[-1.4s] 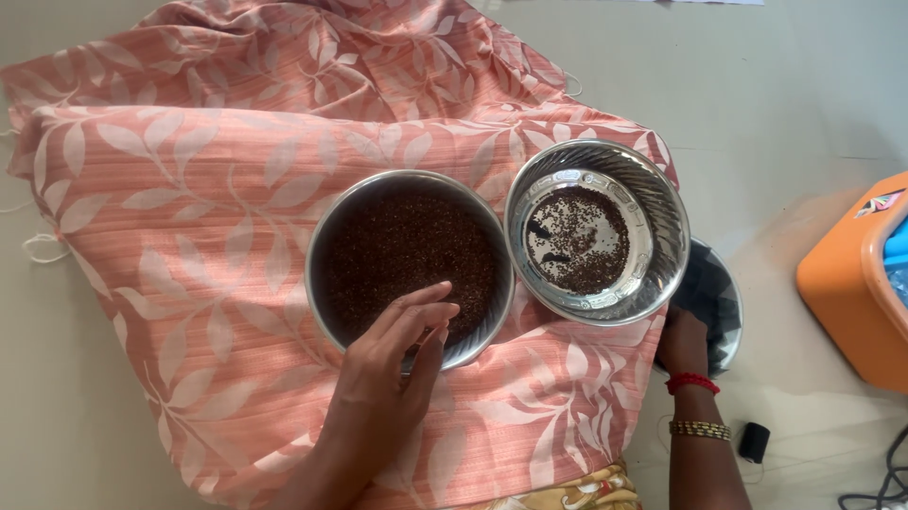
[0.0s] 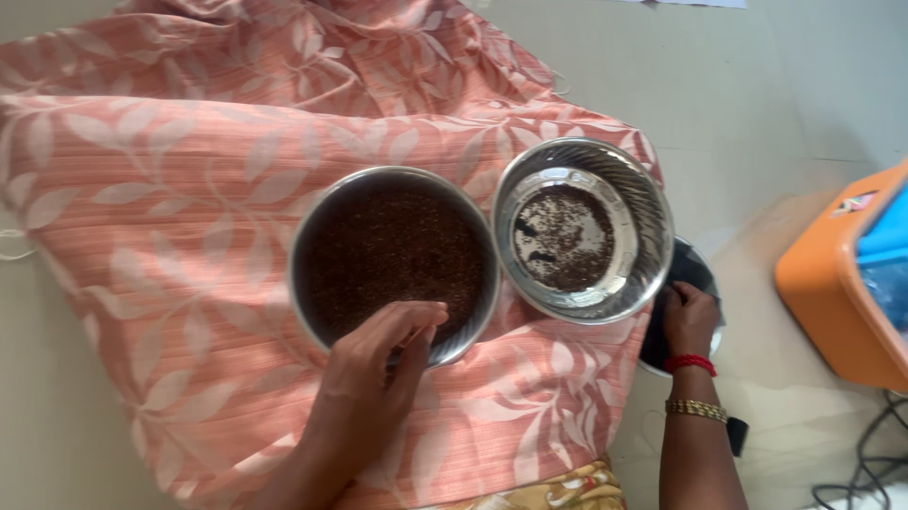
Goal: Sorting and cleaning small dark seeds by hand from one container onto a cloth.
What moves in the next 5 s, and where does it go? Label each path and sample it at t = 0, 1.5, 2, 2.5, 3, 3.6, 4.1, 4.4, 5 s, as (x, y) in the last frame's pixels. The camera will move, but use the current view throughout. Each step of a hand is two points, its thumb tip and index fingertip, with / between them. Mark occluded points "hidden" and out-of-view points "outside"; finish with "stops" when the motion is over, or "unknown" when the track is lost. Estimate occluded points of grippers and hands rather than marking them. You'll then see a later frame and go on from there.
small black fabric piece: hidden (414, 294) (402, 310) (402, 339) (388, 334) (411, 339) (407, 351) (382, 346) (378, 338)
left hand: (428, 336)/(437, 315) (292, 286)/(243, 234) (383, 320)/(396, 315) (371, 325)/(378, 328) (376, 321)/(373, 330) (385, 335)/(382, 313) (394, 344)/(389, 340) (371, 336)/(387, 321) (362, 324)/(380, 310)
right hand: (666, 288)/(673, 284) (445, 306)/(440, 288) (432, 322)/(423, 296) (464, 299)/(447, 297) (484, 359)/(485, 302) (437, 335)/(435, 307) (434, 346)/(436, 319) (439, 304)/(433, 281) (427, 299)/(420, 288)

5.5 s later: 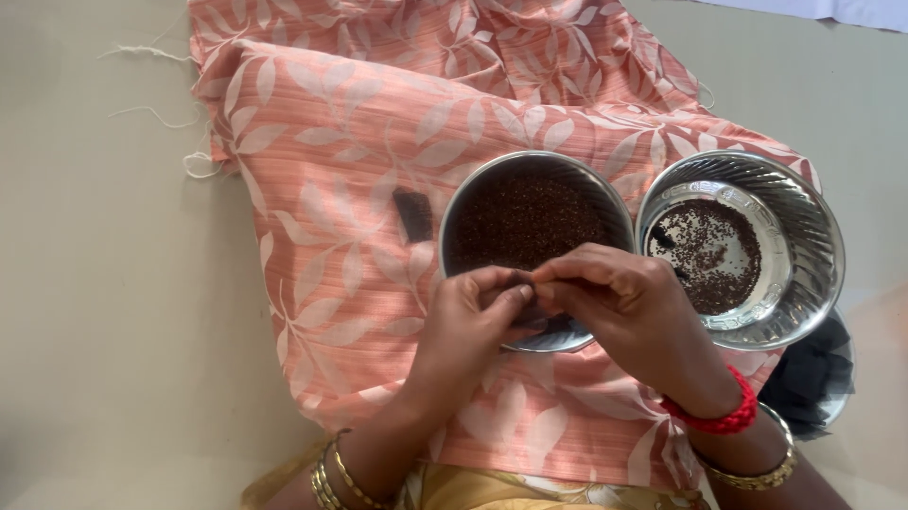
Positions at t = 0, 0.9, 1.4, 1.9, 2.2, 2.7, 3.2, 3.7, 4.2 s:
small black fabric piece: (528, 300) (523, 308) (522, 299) (525, 296) (542, 287) (555, 300) (554, 294) (556, 305) (545, 312)
left hand: (524, 288)/(540, 283) (518, 291)/(536, 292) (507, 283)/(526, 277) (515, 285)/(530, 282) (533, 299)/(540, 283) (541, 309)/(543, 295) (543, 308)/(543, 260) (548, 314)/(556, 284) (536, 308)/(544, 304)
right hand: (550, 293)/(539, 280) (552, 311)/(537, 292) (571, 298)/(561, 262) (554, 309)/(541, 293) (565, 299)/(557, 288) (561, 309)/(551, 285) (560, 312)/(545, 286) (576, 308)/(563, 295) (560, 337)/(551, 304)

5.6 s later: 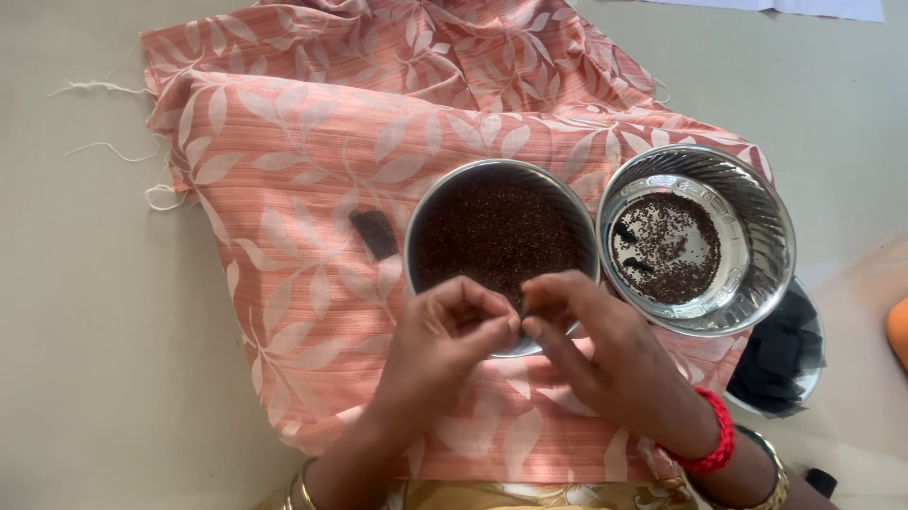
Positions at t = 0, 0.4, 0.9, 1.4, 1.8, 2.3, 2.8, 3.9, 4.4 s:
small black fabric piece: (521, 317) (514, 333) (528, 320) (542, 334) (530, 327) (554, 330) hidden hidden hidden
small black fabric piece: (375, 232) (375, 232) (375, 232) (375, 232) (375, 232) (375, 232) (378, 270) (519, 285) (523, 301)
left hand: (512, 327)/(506, 319) (511, 332)/(509, 326) (514, 323)/(503, 319) (532, 349)/(527, 338) (514, 321)/(502, 310) (534, 332)/(526, 312) (368, 253)/(350, 246) (509, 294)/(507, 298) (511, 301)/(509, 306)
right hand: (536, 327)/(534, 296) (542, 350)/(523, 324) (540, 332)/(536, 287) (552, 334)/(543, 317) (560, 335)/(541, 295) (581, 336)/(566, 328) (683, 237)/(674, 220) (543, 289)/(537, 266) (549, 290)/(545, 263)

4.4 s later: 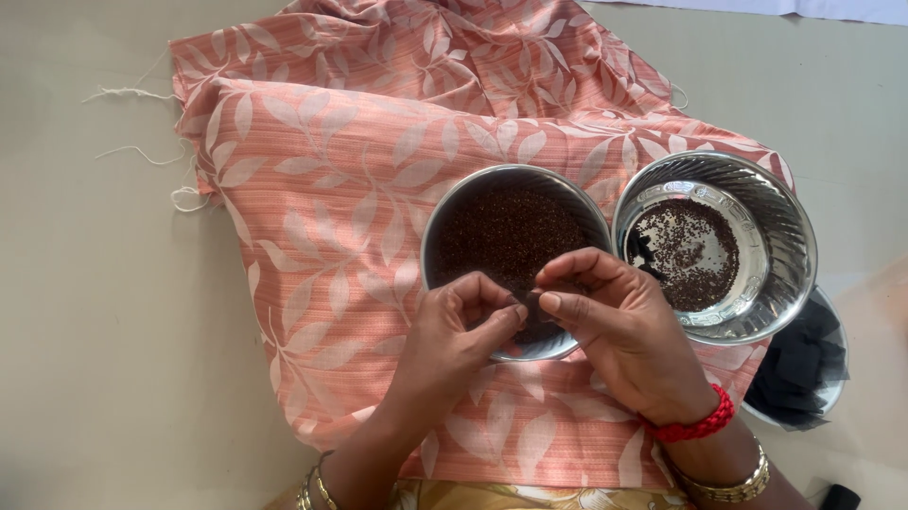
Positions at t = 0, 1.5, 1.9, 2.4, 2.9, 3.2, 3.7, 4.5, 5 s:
small black fabric piece: (531, 310) (477, 298) (475, 306) (459, 315) (450, 317) (452, 316) (456, 314) (470, 313) (481, 310)
left hand: (520, 308)/(518, 313) (472, 281)/(487, 274) (480, 282)/(496, 277) (490, 288)/(512, 284) (488, 293)/(513, 291) (489, 294)/(513, 290) (479, 293)/(503, 284) (487, 299)/(506, 294) (486, 291)/(504, 286)
right hand: (558, 298)/(554, 271) (524, 298)/(516, 277) (541, 287)/(534, 274) (525, 301)/(507, 286) (522, 302)/(507, 290) (521, 305)/(505, 292) (531, 307)/(523, 276) (524, 319)/(512, 306) (529, 314)/(516, 299)

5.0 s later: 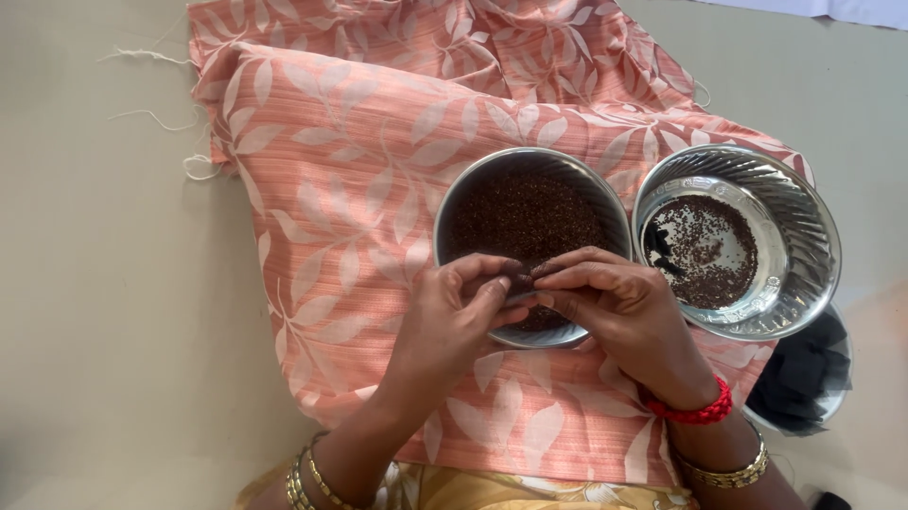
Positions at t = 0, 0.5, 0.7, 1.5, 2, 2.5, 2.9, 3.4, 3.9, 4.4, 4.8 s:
small black fabric piece: (521, 286) (529, 277) (525, 271) (522, 277) (526, 276) (535, 275) (539, 280) (543, 276) (542, 277) (539, 275) (545, 284)
left hand: (509, 275)/(527, 272) (507, 271)/(520, 271) (498, 264)/(509, 261) (507, 265)/(520, 260) (513, 265)/(524, 264) (534, 295)/(533, 267) (528, 282)/(531, 277) (540, 294)/(537, 268) (529, 286)/(531, 277) (524, 275)/(527, 255) (534, 286)/(536, 269)
right hand: (551, 302)/(539, 286) (560, 295)/(547, 263) (574, 264)/(565, 242) (549, 276)/(540, 258) (549, 296)/(541, 281) (562, 291)/(552, 279) (557, 291)/(550, 280) (558, 290)/(552, 278) (561, 287)/(555, 275) (559, 287)/(554, 251) (556, 292)/(549, 274)

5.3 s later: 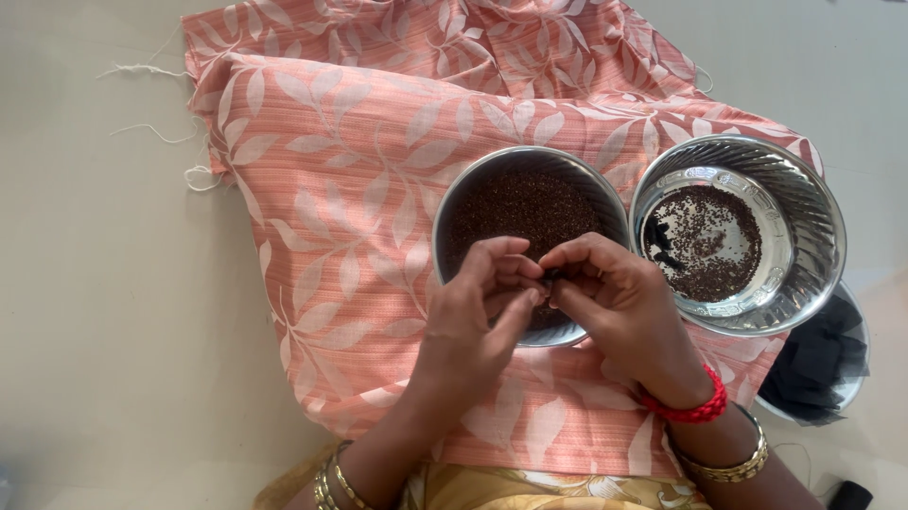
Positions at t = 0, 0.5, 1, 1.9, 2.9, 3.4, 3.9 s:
small black fabric piece: (548, 285) (546, 289) (544, 290) (555, 319) (554, 305) (574, 291) (562, 288)
left hand: (533, 296)/(527, 252) (535, 293)/(528, 279) (542, 307)/(545, 276) (551, 331)/(551, 319) (533, 304)/(527, 292) (556, 337)/(560, 333) (524, 323)/(515, 310)
right hand: (554, 290)/(546, 267) (556, 296)/(539, 279) (564, 288)/(549, 283) (570, 306)/(562, 298) (555, 323)/(554, 278) (564, 335)/(568, 331) (545, 368)/(540, 310)

